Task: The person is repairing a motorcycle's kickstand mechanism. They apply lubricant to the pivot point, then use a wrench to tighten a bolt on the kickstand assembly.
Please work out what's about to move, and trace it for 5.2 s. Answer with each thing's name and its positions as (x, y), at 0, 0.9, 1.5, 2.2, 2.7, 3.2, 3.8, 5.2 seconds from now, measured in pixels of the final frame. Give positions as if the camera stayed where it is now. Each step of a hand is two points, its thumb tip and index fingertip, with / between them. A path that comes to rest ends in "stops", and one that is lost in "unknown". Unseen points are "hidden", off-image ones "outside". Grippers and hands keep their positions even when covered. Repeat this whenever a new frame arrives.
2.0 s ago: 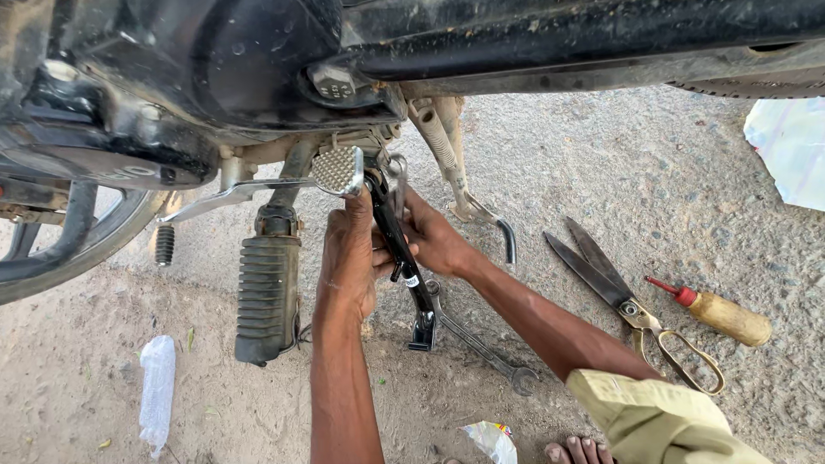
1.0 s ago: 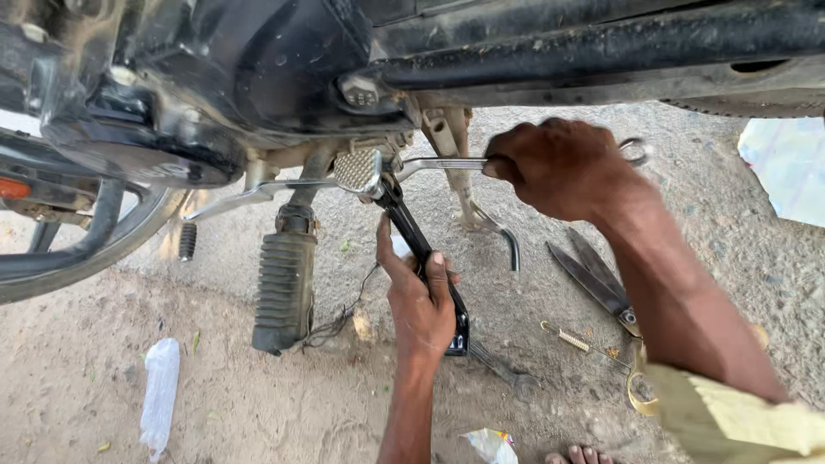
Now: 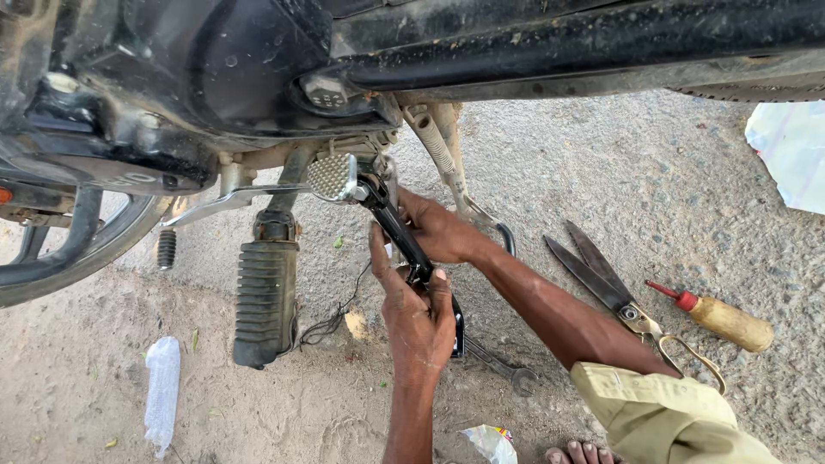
silver offset ring wrench: (393, 196) (531, 170) (394, 199) (424, 208) (449, 215) (491, 221) hidden (429, 223)
left hand: (435, 274)/(367, 234) (440, 270)/(373, 226) (438, 273)/(373, 231) (439, 274)/(375, 230) (437, 275)/(370, 227) (442, 268)/(370, 226) (441, 273)/(375, 234) (463, 285)/(448, 273)
right hand: (394, 238)/(378, 200) (532, 169)/(535, 178) (390, 229)/(386, 210) (377, 253)/(369, 240) (449, 247)/(417, 221) (495, 222)/(510, 239) (385, 231)/(371, 212) (456, 260)/(447, 260)

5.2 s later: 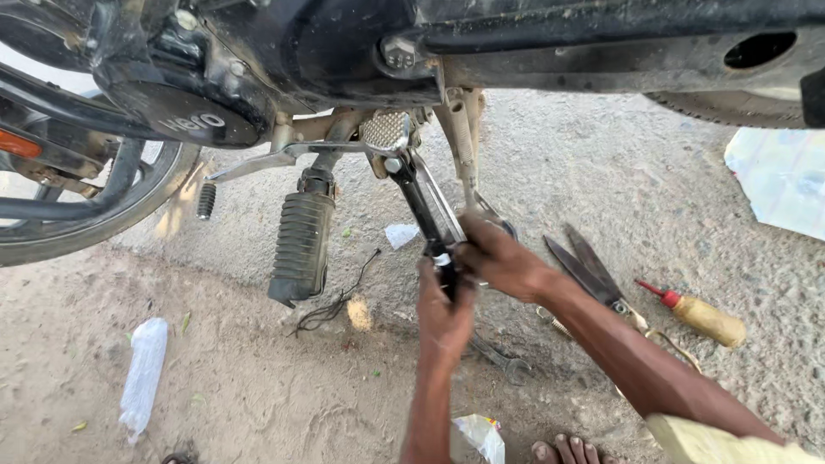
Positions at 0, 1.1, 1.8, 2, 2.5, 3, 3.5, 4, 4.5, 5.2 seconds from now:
black kickstand: (433, 238) (404, 235) (411, 237) (411, 237) (411, 235) (402, 232) (404, 238) (404, 233) (403, 220) (412, 226)
silver offset ring wrench: (445, 213) hidden (414, 183) (416, 183) (452, 189) (469, 188) (418, 196) hidden hidden hidden
left hand: (471, 273)/(456, 263) (419, 295)/(399, 276) (433, 291)/(416, 270) (434, 288)/(417, 271) (433, 282)/(411, 269) (422, 278)/(397, 259) (426, 292)/(406, 275) (430, 289)/(410, 274) (409, 256)/(433, 275) (450, 283)/(434, 262)
right hand: (466, 249)/(457, 248) (380, 221)/(380, 214) (421, 203)/(405, 239) (425, 211)/(410, 239) (467, 226)/(480, 249) (488, 220)/(477, 222) (410, 234)/(399, 228) (371, 215)/(381, 218) (433, 227)/(423, 220) (451, 208)/(450, 236)

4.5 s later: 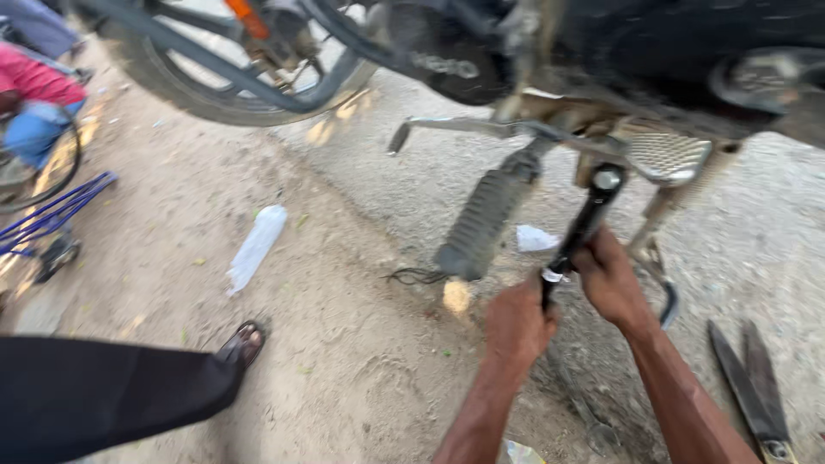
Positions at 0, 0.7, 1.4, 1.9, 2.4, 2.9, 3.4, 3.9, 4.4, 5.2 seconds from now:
black kickstand: (574, 242) (581, 253) (585, 254) (584, 261) stops
silver offset ring wrench: hidden hidden (634, 239) (632, 303) (577, 425) stops
brass-colored hooked spring: (692, 436) (692, 436) (692, 436) (692, 436) (692, 436) (688, 440) (617, 393) (574, 317) (618, 208) (601, 180)
left hand: (537, 269)/(551, 297) (566, 316)/(559, 287) (582, 315)/(560, 276) (522, 328)/(505, 291) (502, 317)/(495, 289) (574, 364)/(563, 350) (612, 378)/(604, 401) (554, 284)/(561, 282) (607, 216)/(611, 201) (616, 193)/(601, 179)
right hand: (576, 251)/(568, 239) (615, 245)/(590, 268) (658, 245)/(642, 290) (626, 312)/(616, 305) outside/(815, 406) (674, 442)/(717, 437) (618, 405)/(626, 394) (652, 365)/(647, 335) (625, 234)/(625, 242) (627, 247)/(606, 249)

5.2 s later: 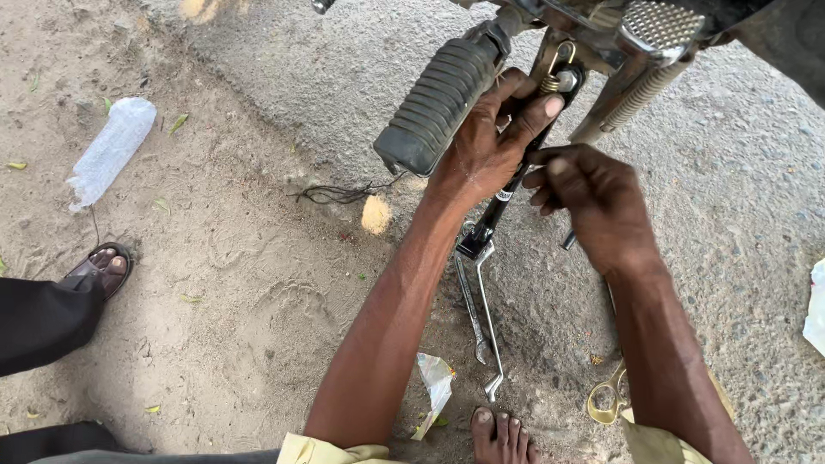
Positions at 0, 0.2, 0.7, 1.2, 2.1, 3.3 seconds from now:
black kickstand: (511, 183) (511, 183) (511, 183) (511, 183) (569, 198) (755, 173)
brass-colored hooked spring: (549, 88) (549, 86) (549, 84) (550, 83) (565, 85) (589, 78)
gray open-end wrench: (470, 307) (470, 307) (470, 307) (469, 294) (467, 348) (467, 348)
left hand: (555, 107)/(538, 96) (553, 108)/(537, 102) (551, 110)/(560, 90) (547, 108)/(535, 102) (585, 106)/(556, 134) (609, 109)/(623, 91)
right hand: (554, 166)/(533, 168) (550, 184)/(535, 185) (487, 350)/(504, 334) (461, 329)/(495, 292) (582, 268)/(565, 248) (597, 304)/(583, 292)

